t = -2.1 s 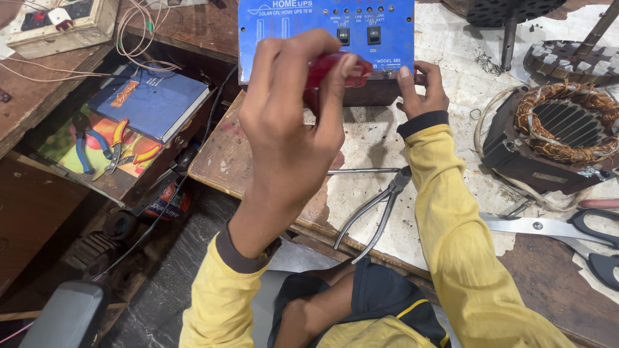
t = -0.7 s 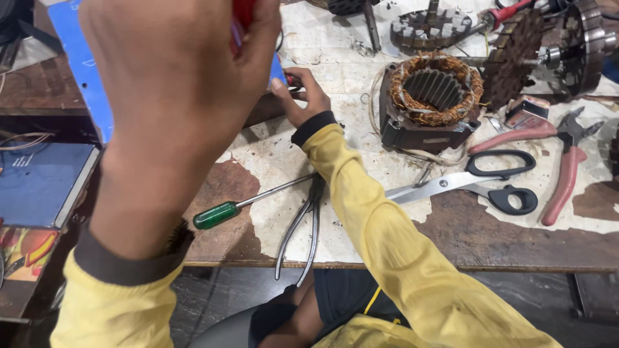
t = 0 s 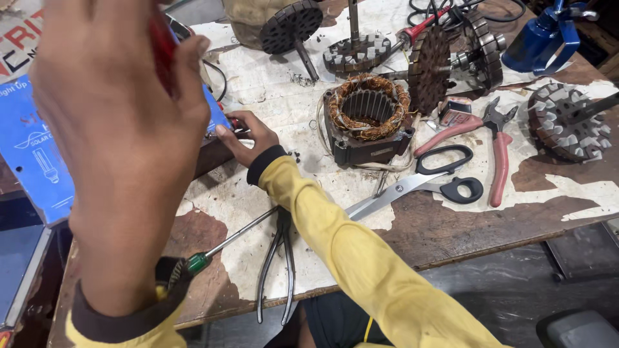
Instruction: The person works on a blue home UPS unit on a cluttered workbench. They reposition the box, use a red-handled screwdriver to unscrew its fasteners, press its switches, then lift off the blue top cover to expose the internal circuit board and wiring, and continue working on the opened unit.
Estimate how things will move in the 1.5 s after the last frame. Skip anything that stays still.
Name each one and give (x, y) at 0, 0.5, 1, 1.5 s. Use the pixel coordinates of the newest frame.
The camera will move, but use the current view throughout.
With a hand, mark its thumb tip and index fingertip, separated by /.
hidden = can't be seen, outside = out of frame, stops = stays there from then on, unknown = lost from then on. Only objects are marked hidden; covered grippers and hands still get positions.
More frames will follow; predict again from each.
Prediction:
red-handled screwdriver: (164, 53) (143, 54) hidden hidden
blue home UPS box: (50, 145) (59, 134) (104, 128) (113, 119)
left hand: (182, 68)/(149, 35) (165, 59)/(139, 38) (192, 48)/(174, 46) (192, 58)/(166, 7)
right hand: (220, 131)/(228, 116) (227, 125)/(233, 112) (236, 127)/(241, 105) (225, 122)/(238, 101)

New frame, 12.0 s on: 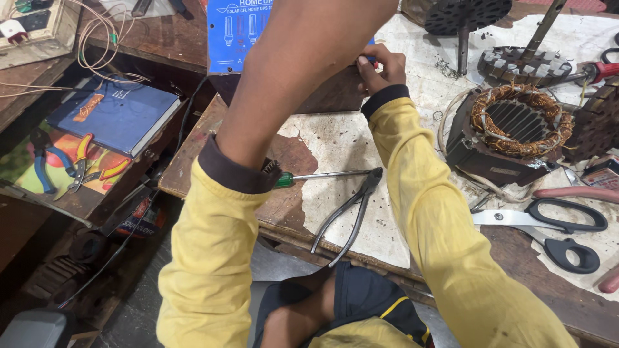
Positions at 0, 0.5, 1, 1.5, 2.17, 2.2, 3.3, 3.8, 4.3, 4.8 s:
red-handled screwdriver: hidden hidden hidden (281, 108) (266, 129) (266, 129) (248, 135) stops
blue home UPS box: (256, 34) (232, 32) (305, 36) (286, 33) stops
right hand: (360, 58)/(360, 53) (358, 60)/(356, 51) (352, 60)/(353, 51) (348, 63)/(354, 50) (345, 74)/(354, 46) (346, 74)/(354, 45) (347, 59)/(374, 34) (347, 60)/(365, 62) (353, 51)/(370, 67) (355, 55)/(370, 71)

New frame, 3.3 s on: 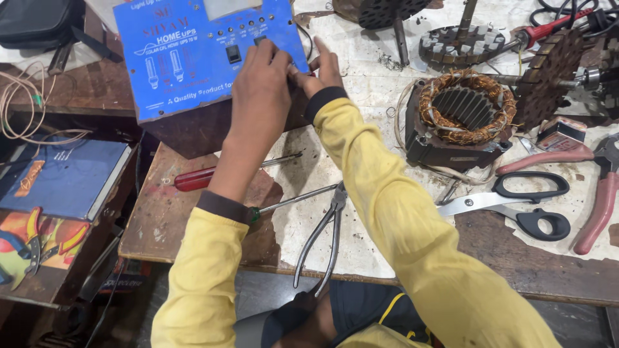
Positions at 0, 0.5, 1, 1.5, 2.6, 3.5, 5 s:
left hand: (283, 72)/(285, 64) (281, 74)/(277, 70) (281, 73)/(283, 64) (291, 82)/(280, 67) (287, 80)/(285, 69) (284, 81)/(281, 79) (285, 83)/(284, 70)
right hand: (292, 71)/(313, 41) (293, 73)/(312, 69) (296, 62)/(318, 74) (299, 67)/(318, 78) (304, 61)/(314, 74) stops

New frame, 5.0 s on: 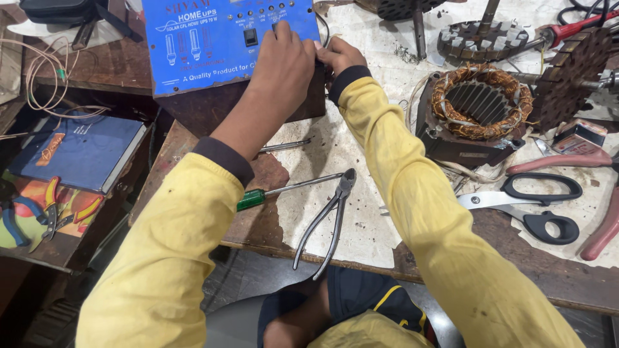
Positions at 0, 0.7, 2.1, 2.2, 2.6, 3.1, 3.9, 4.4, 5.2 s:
left hand: (297, 69)/(297, 55) (298, 67)/(307, 42) (305, 60)/(303, 48) (301, 59)/(300, 49) (304, 66)/(305, 50) (302, 57)/(298, 50) (314, 52)/(294, 41) (304, 58)/(292, 52) (362, 147)/(342, 135)
right hand: (317, 44)/(327, 62) (319, 44)/(325, 58) (324, 45)/(327, 59) (324, 45)/(329, 57) (324, 56)/(328, 60) (325, 49)/(330, 64) (327, 49)/(329, 63) (323, 49)/(328, 61) (318, 49)/(330, 59)

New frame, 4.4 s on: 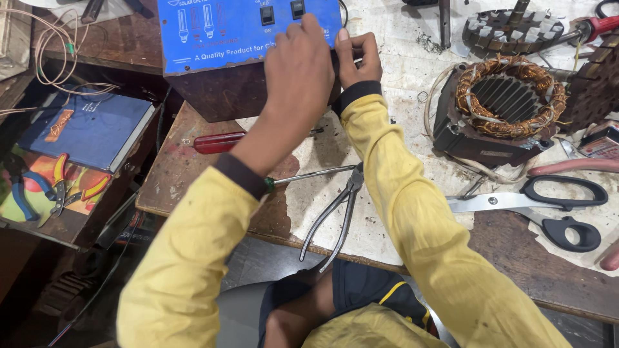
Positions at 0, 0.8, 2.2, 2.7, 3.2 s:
red-handled screwdriver: (237, 140) (237, 140) (237, 140) (239, 138) (56, 81)
blue home UPS box: (251, 31) (251, 33) (256, 26) (261, 25) (267, 23)
left hand: (322, 44)/(310, 36) (376, 141)/(355, 127) (193, 59)/(163, 39) (229, 168)/(214, 152) (101, 119)/(57, 105)
right hand: (341, 35)/(346, 48) (336, 35)/(347, 46) (348, 34)/(350, 40) (354, 35)/(355, 46) (355, 32)/(356, 45)

